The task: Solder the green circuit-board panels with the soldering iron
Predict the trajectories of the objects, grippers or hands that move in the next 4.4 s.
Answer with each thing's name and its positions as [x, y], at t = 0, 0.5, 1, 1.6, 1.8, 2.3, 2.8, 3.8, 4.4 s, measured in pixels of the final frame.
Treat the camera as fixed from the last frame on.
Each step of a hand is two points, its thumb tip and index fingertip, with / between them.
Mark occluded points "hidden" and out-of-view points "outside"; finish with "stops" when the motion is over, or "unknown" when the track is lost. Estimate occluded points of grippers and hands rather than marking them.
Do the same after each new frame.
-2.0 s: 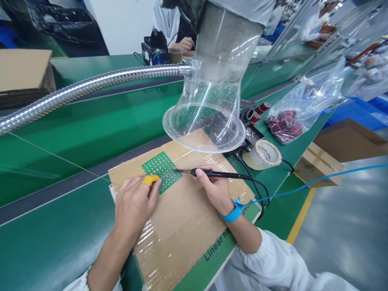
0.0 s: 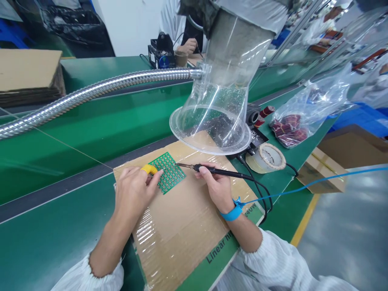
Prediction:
black soldering iron: [212, 170] [210, 171] [210, 171] [211, 166] [210, 167] [207, 169] [206, 169] [205, 165] [204, 165]
thin solder wire: [79, 151] [78, 148] [80, 147] [77, 159] [77, 153] [74, 148] [78, 150] stops
left hand: [161, 172]/[149, 185] [159, 173]/[150, 185] [160, 172]/[152, 184] [159, 169]/[149, 176] [160, 168]/[149, 180] [161, 171]/[150, 184] [161, 168]/[150, 182] [155, 169]/[153, 174] [156, 169]/[156, 171]
right hand: [201, 166]/[199, 164] [196, 169]/[195, 165] [196, 169]/[195, 164] [202, 163]/[199, 160] [199, 161]/[198, 160] [194, 167]/[192, 162] [192, 167]/[191, 162] [192, 162]/[191, 158] [191, 163]/[190, 158]

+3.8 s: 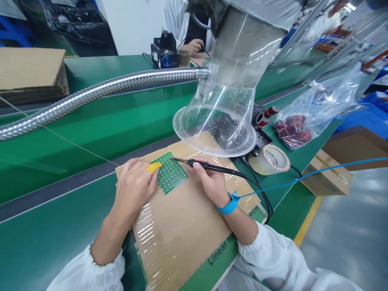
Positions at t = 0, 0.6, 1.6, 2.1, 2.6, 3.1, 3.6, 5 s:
black soldering iron: [208, 166] [207, 166] [206, 167] [206, 166] [205, 166] [206, 159] [204, 160] [241, 161]
thin solder wire: [81, 148] [83, 148] [84, 147] [84, 147] [83, 146] [79, 144] [80, 145] [78, 163]
left hand: [157, 169]/[156, 175] [158, 169]/[158, 171] [158, 168]/[159, 169] [158, 168]/[158, 168] [158, 168]/[158, 172] [159, 165]/[156, 172] [158, 166]/[156, 173] [155, 165]/[147, 174]
right hand: [195, 163]/[193, 159] [194, 163]/[192, 159] [192, 165]/[190, 160] [192, 164]/[191, 160] [192, 165]/[190, 160] [194, 154]/[191, 157] [190, 156]/[188, 159] [232, 152]/[223, 155]

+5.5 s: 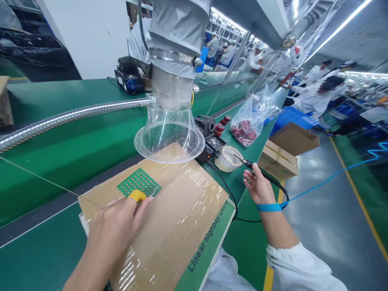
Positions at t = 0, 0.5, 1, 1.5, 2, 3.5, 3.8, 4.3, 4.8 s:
black soldering iron: [252, 167] [212, 173] [190, 183] [191, 182] [191, 183] [189, 183] stops
thin solder wire: [55, 184] [59, 163] [24, 208] [36, 199] [37, 197] [38, 186] [38, 187] [37, 186] [37, 178]
left hand: [151, 199]/[131, 217] [176, 222]/[170, 235] [138, 208]/[135, 212] [146, 206]/[141, 208] [146, 206]/[142, 208] [140, 200]/[140, 206] [140, 199]/[138, 208] [139, 195]/[136, 205] [139, 195]/[139, 202]
right hand: [252, 161]/[250, 167] [207, 171]/[205, 169] [180, 180]/[181, 181] [181, 180]/[181, 182] [180, 180]/[180, 183] [177, 182]/[177, 182] [177, 182]/[177, 180] [177, 183]/[177, 179] [176, 184]/[174, 180]

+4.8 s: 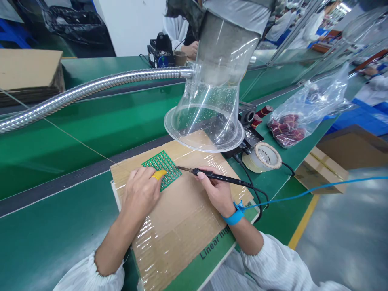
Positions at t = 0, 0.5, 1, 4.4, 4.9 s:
thin solder wire: [80, 142] [80, 142] [66, 149] [52, 142] [90, 97]
left hand: [162, 176]/[160, 182] [161, 175]/[159, 183] [160, 171]/[156, 180] [144, 191]/[144, 192] [151, 173]/[150, 171]
right hand: [199, 172]/[197, 168] [197, 173]/[196, 168] [203, 165]/[201, 162] unknown

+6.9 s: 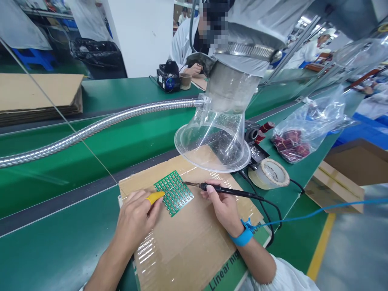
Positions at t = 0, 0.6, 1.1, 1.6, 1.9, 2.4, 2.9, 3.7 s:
black soldering iron: [217, 188] [218, 187] [216, 185] [214, 185] [215, 185] [211, 185] stops
thin solder wire: [85, 144] [85, 149] [89, 151] [92, 153] [90, 155] [92, 152] [92, 155] [92, 155]
left hand: [161, 199]/[163, 196] [161, 196]/[160, 197] [162, 195]/[158, 201] [164, 194]/[160, 196] [163, 191]/[159, 194] [164, 190]/[159, 199] [164, 187]/[157, 198] [166, 186]/[159, 194]
right hand: [208, 184]/[205, 183] [209, 182]/[205, 181] [206, 180]/[203, 179] [205, 181]/[202, 179] [205, 182]/[202, 178] [201, 184]/[199, 178] stops

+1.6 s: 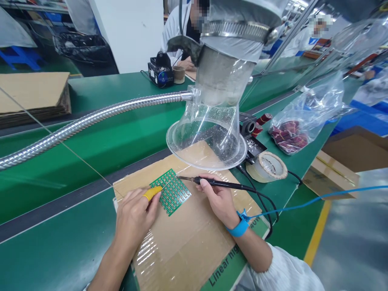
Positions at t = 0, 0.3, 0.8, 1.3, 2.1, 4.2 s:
black soldering iron: [211, 182] [212, 182] [208, 183] [208, 182] [205, 182] [264, 169]
thin solder wire: [79, 157] [76, 159] [79, 155] [79, 159] [79, 159] [126, 184]
left hand: [159, 194]/[157, 196] [159, 191]/[155, 194] [160, 190]/[155, 199] [160, 187]/[154, 199] [161, 186]/[155, 194] [169, 185]/[153, 161]
right hand: [202, 179]/[199, 176] [201, 180]/[199, 175] [198, 182]/[195, 175] [197, 182]/[195, 174] [196, 181]/[194, 176] [271, 161]/[251, 160]

